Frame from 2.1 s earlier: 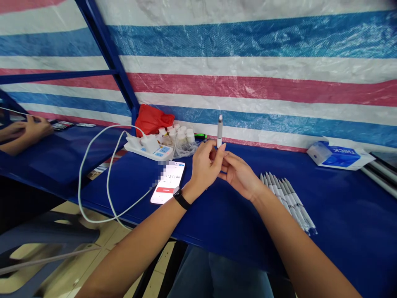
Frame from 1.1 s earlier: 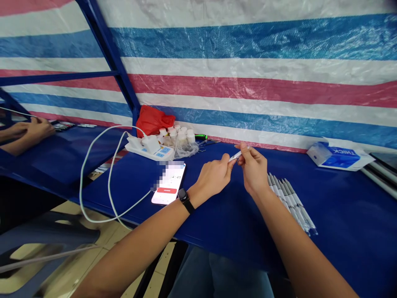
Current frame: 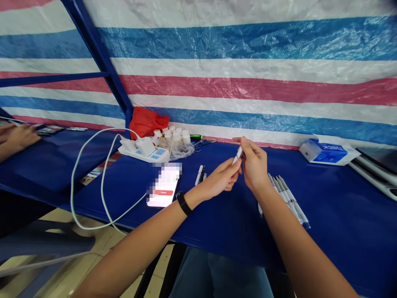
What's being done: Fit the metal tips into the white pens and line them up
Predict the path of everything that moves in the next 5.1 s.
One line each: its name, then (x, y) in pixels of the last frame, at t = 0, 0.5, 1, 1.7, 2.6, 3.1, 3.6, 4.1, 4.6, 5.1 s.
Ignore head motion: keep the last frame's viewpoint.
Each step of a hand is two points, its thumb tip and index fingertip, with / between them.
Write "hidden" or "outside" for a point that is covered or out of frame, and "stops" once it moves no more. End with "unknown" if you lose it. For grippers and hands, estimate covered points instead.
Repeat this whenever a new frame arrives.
white pen barrel: (237, 156) (230, 157) (233, 154) (224, 150) (229, 155) (236, 155) (235, 153) (234, 157) (231, 159) (231, 155)
grey pen grip with metal tip: (241, 149) (235, 148) (237, 144) (246, 143) (241, 145) (245, 145) (241, 146) (243, 146) (240, 145) (239, 143)
left hand: (242, 159)/(236, 173) (232, 161)/(227, 169) (243, 158)/(236, 168) (233, 153)/(233, 147) (231, 157)/(235, 159) (239, 156)/(231, 173) (240, 154)/(230, 165) (238, 155)/(233, 163) (238, 154)/(233, 161) (237, 154)/(234, 159)
right hand: (241, 136)/(234, 142) (235, 141)/(236, 148) (237, 138)/(235, 144) (241, 142)/(244, 148) (236, 139)/(230, 151) (242, 136)/(237, 153) (240, 136)/(235, 145) (237, 141)/(236, 140) (235, 141)/(238, 138) (237, 141)/(239, 138)

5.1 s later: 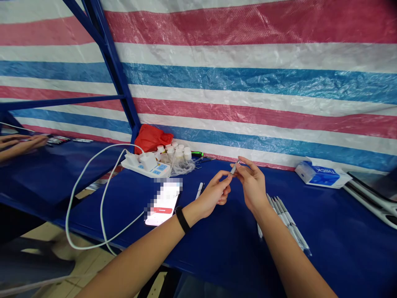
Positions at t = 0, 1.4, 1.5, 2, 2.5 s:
white pen barrel: (230, 175) (227, 178) (226, 178) (225, 182) (214, 190)
grey pen grip with metal tip: (237, 164) (258, 166) (248, 167) (255, 167) (230, 184)
thin ink refill: hidden (234, 168) (232, 167) (242, 173) (228, 203)
left hand: (236, 174)/(232, 179) (230, 177)/(234, 180) (229, 176)/(232, 179) (229, 184)/(233, 180) (218, 186)/(220, 183)
right hand: (235, 163)/(237, 159) (257, 158)/(262, 160) (246, 160)/(251, 162) (247, 160)/(253, 163) (222, 187)/(222, 184)

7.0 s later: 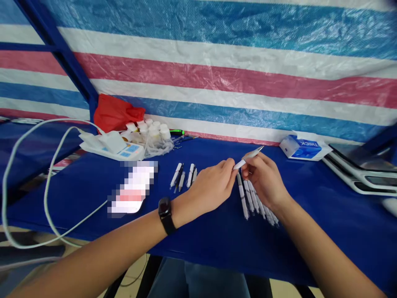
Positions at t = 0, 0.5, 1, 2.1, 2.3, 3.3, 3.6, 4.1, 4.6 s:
white pen barrel: (240, 165) (234, 165) (231, 168) (230, 168) (229, 167) (224, 168) (227, 167) (222, 167) (214, 164)
grey pen grip with metal tip: (254, 153) (247, 156) (244, 154) (243, 157) (242, 156) (245, 157) (258, 151) (241, 166) (235, 168)
thin ink refill: hidden hidden hidden hidden hidden (240, 154) (249, 153) (231, 173) (227, 176)
left hand: (237, 172)/(234, 176) (231, 169)/(225, 180) (235, 169)/(226, 180) (236, 170)/(233, 173) (234, 168)/(234, 169) (231, 165)/(234, 165) (226, 172)/(235, 159) (218, 178)/(225, 174) (217, 175)/(217, 172)
right hand: (244, 157)/(247, 162) (232, 161)/(236, 165) (236, 159)/(234, 157) (238, 155)/(237, 156) (241, 156)/(239, 152) (246, 152)/(246, 153) (256, 145)/(256, 149) (231, 167)/(229, 167) (228, 171)/(225, 169)

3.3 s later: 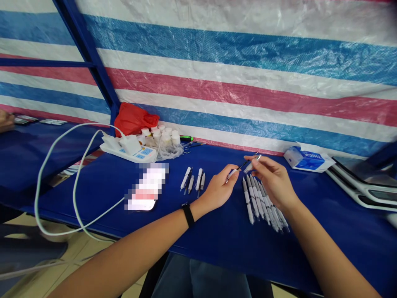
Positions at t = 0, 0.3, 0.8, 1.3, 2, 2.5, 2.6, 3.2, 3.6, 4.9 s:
white pen barrel: (232, 174) (235, 173) (229, 173) (222, 170) (213, 168) (211, 166) hidden hidden hidden hidden
grey pen grip with metal tip: (252, 165) (264, 160) (247, 173) (242, 175) (242, 175) (242, 175) (242, 175) (249, 167) (245, 170) (222, 179)
thin ink refill: (247, 161) (256, 161) (238, 179) (234, 182) (236, 182) (236, 182) (236, 182) hidden hidden hidden
left hand: (239, 171)/(241, 172) (234, 178)/(241, 167) (225, 183)/(231, 180) (224, 180)/(224, 178) (212, 176)/(215, 175) (210, 176)/(214, 174) (213, 176)/(216, 174) (231, 185)/(234, 184) (220, 175)/(220, 177) (215, 171)/(215, 170)
right hand: (253, 160)/(253, 161) (262, 154)/(262, 158) (238, 173)/(236, 174) (235, 177)/(231, 175) (235, 177)/(232, 175) (236, 177)/(233, 174) (236, 176)/(233, 175) (245, 169)/(243, 169) (239, 169)/(240, 163) (236, 174)/(233, 172)

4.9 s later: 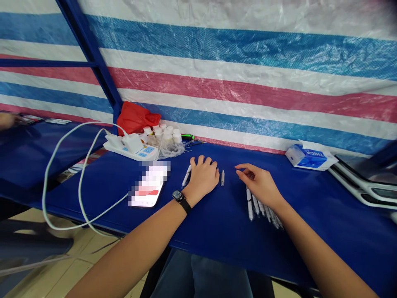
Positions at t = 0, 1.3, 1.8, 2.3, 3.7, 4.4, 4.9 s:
white pen with grey grip: (249, 202) (249, 202) (248, 200) (250, 201) (247, 176) (242, 164) (243, 167)
left hand: (216, 169)/(216, 168) (215, 175)/(221, 175) (219, 174)/(220, 176) (221, 174)/(222, 176) (229, 169)/(226, 176) (234, 167)/(232, 160) (238, 172)/(237, 167)
right hand: (237, 171)/(233, 170) (241, 175)/(237, 174) (238, 179)/(237, 177) (240, 178)/(235, 172) (254, 161)/(258, 161) (256, 161)/(262, 160) (259, 162)/(263, 160)

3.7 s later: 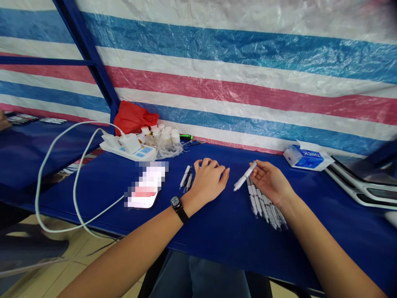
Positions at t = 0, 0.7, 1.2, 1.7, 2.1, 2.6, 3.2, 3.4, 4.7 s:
white pen with grey grip: (245, 176) (241, 164) (242, 168) stops
left hand: (227, 169)/(224, 176) (232, 168)/(231, 160) (236, 173)/(236, 167) (233, 172)/(232, 172) (232, 174)/(230, 175) (234, 176)/(232, 180) (239, 175)/(229, 181) (238, 173)/(233, 177) (237, 169)/(230, 179)
right hand: (252, 161)/(256, 161) (255, 162)/(260, 161) (257, 162)/(261, 161) (252, 160)/(257, 160) (249, 157)/(256, 160) (253, 158)/(257, 161) (251, 159)/(252, 156) (251, 160)/(254, 152) (247, 161)/(245, 156)

